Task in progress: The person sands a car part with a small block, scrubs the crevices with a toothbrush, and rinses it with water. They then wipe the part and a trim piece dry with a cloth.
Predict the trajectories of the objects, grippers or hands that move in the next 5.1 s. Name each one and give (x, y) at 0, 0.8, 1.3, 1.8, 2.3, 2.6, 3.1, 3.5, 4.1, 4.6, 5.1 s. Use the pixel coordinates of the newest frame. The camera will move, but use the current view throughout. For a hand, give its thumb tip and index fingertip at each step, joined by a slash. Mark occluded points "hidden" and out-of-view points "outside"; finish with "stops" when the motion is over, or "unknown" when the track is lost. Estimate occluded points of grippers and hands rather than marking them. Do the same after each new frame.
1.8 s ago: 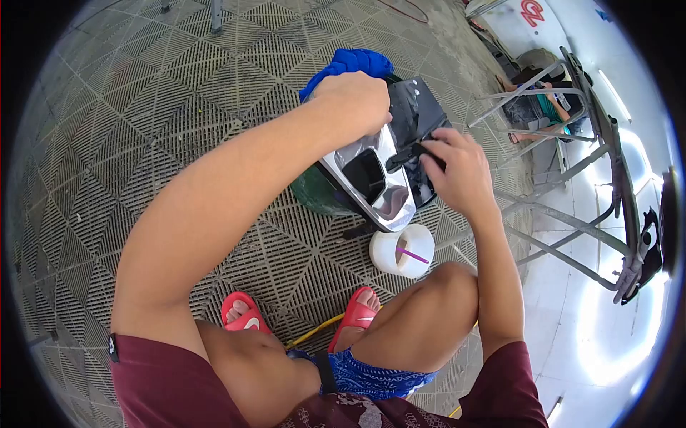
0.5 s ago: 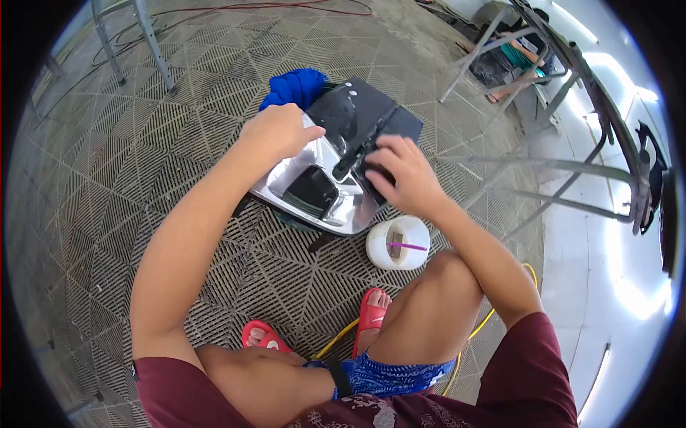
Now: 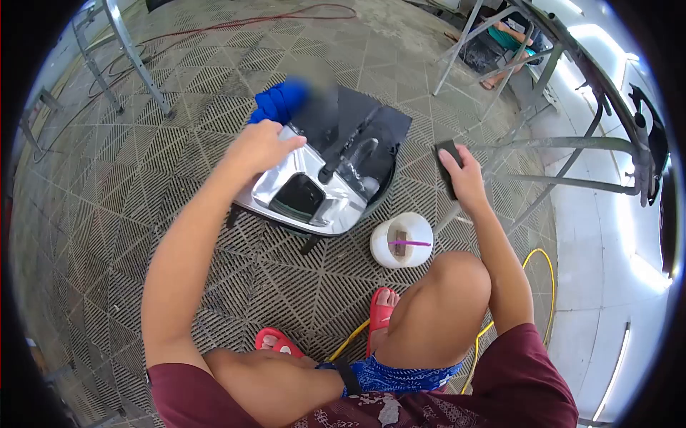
small black sanding block: (449, 166) (425, 225) (378, 179) (369, 181) (359, 185) (361, 190) (372, 190) (364, 193) (357, 183) (360, 175) (365, 178)
left hand: (300, 137)/(279, 134) (318, 118)/(291, 110) (340, 119)/(303, 108) (339, 122)/(304, 111) (338, 124)/(304, 114) (339, 124)/(306, 114) (337, 124)/(305, 114) (336, 125)/(305, 117) (340, 124)/(311, 115) stops
right hand: (440, 154)/(443, 142) (423, 230)/(425, 224) (376, 189)/(371, 170) (366, 188)/(360, 172) (358, 197)/(350, 182) (360, 200)/(348, 189) (370, 201)/(359, 189) (370, 205)/(353, 192) (374, 195)/(352, 183) (379, 194)/(359, 183) (373, 185)/(360, 170)

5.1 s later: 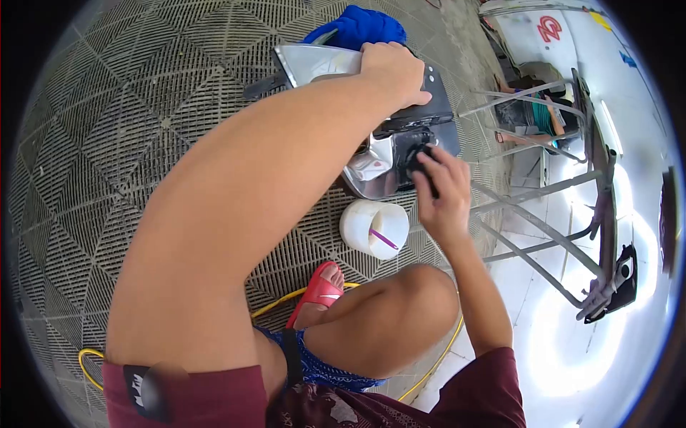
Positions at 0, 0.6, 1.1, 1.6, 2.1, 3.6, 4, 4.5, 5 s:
right hand: (425, 176)/(430, 156) (424, 180)/(424, 163) (419, 179)/(418, 163) (414, 182)/(412, 165) (417, 182)/(416, 166) (425, 176)/(422, 157) (421, 175)/(416, 158) (424, 173)/(418, 153) (417, 183)/(412, 165)

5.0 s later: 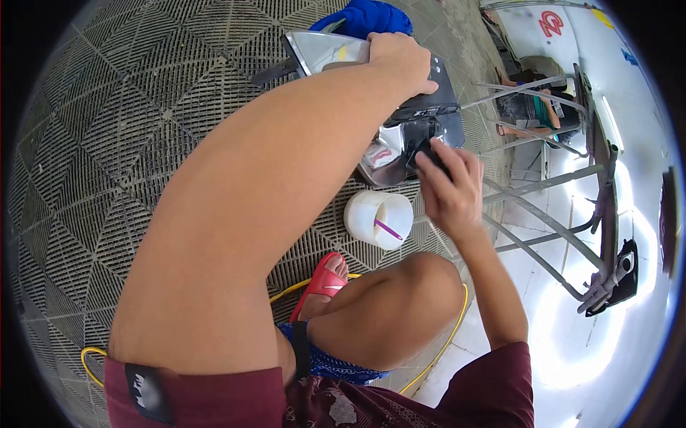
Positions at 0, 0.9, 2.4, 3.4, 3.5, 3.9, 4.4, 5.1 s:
small black sanding block: (432, 157) (449, 182) (453, 188) (447, 189) (446, 190) (452, 189) (448, 197) (445, 192)
right hand: (426, 172)/(422, 154) (426, 174)/(439, 163) (423, 176)/(443, 172) (412, 179)/(430, 173) (419, 179)/(438, 174) (431, 179)/(444, 170) (426, 190)/(435, 174) (428, 181)/(442, 169)

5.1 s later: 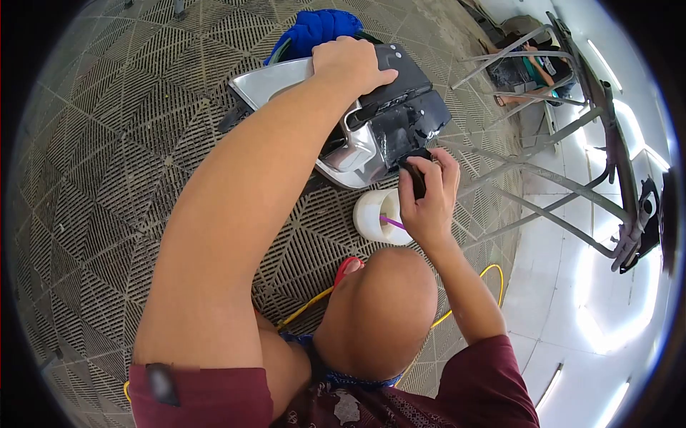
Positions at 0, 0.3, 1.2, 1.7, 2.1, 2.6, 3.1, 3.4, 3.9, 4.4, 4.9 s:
black and chrome car part: (360, 116) (356, 114) (361, 111) (365, 112) (376, 108) (376, 108) (376, 108) (376, 108) (372, 104) (380, 106) (373, 108)
small black sanding block: (415, 173) (421, 169) (431, 149) (441, 108) (389, 214) (390, 208) (390, 213) stops
blue cloth: (319, 28) (319, 28) (319, 28) (319, 28) (319, 28) (310, 33) (529, 18) (492, 40) (357, 82) (369, 74) (413, 88)
left hand: (395, 74)/(357, 53) (394, 72)/(353, 56) (396, 73)/(356, 48) (403, 73)/(361, 43) (391, 38)/(348, 18) (329, 34)/(311, 18) (602, 53)/(579, 31) outside (268, 72)/(262, 100) (263, 77)/(266, 104) (262, 77)/(259, 100)
right hand: (408, 168)/(418, 153) (402, 166)/(424, 156) (425, 147)/(434, 133) (455, 108)/(465, 99) (401, 220)/(405, 215) (407, 200)/(416, 188) unknown

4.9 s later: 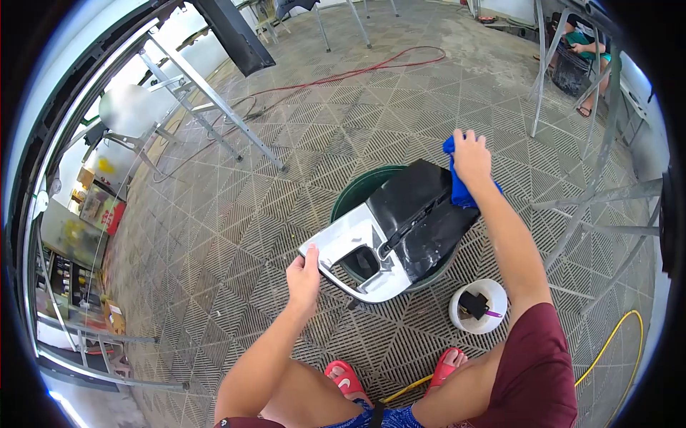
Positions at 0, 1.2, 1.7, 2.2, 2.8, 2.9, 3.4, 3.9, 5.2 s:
black and chrome car part: (388, 240) (390, 236) (386, 236) (387, 231) (388, 231) (388, 234) (394, 230) (398, 229) (391, 238)
blue cloth: (463, 180) (472, 189) (430, 234) (438, 231) (494, 188) (503, 162) hidden hidden (657, 183)
left hand: (311, 244)/(321, 253) (310, 219)/(308, 233) (310, 217)/(307, 233) (316, 219)/(310, 233) (306, 221)/(309, 234) (302, 224)/(310, 239) (318, 217)/(311, 215) (321, 233)/(317, 228) (297, 236)/(294, 237)
right hand: (454, 147)/(460, 133) (470, 191)/(480, 173) (433, 255)/(428, 223) (433, 241)/(427, 215) (489, 162)/(495, 150) (496, 139)/(500, 135) unknown

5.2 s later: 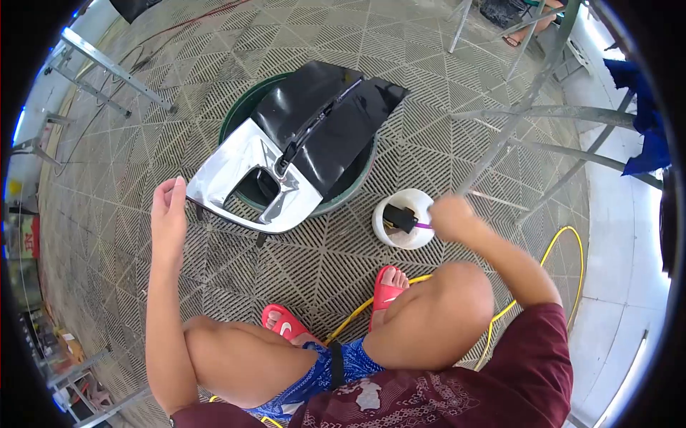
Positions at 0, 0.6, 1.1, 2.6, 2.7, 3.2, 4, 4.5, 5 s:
black and chrome car part: (292, 153) (291, 149) (260, 148) (274, 145) (274, 143) (269, 144) (268, 144) (266, 148) (266, 150)
purple toothbrush: (423, 226) (413, 220) (396, 147) (266, 160) (284, 155) (285, 147) (274, 151) (283, 164) (273, 147)
left hand: (179, 176)/(179, 179) (193, 148)/(202, 176) (149, 96)/(147, 129) (173, 124)/(179, 130) (172, 126)/(179, 131) (165, 118)/(173, 129) (163, 119)/(171, 127) (158, 119)/(164, 132) (156, 122)/(165, 128)
right hand: (441, 225)/(441, 219) (432, 228)/(432, 225) (443, 162)/(439, 155) (288, 155)/(292, 149) (305, 158)/(310, 153) (303, 147)/(312, 139) (299, 142)/(300, 136) (309, 167)/(319, 163) (311, 145)/(313, 133)

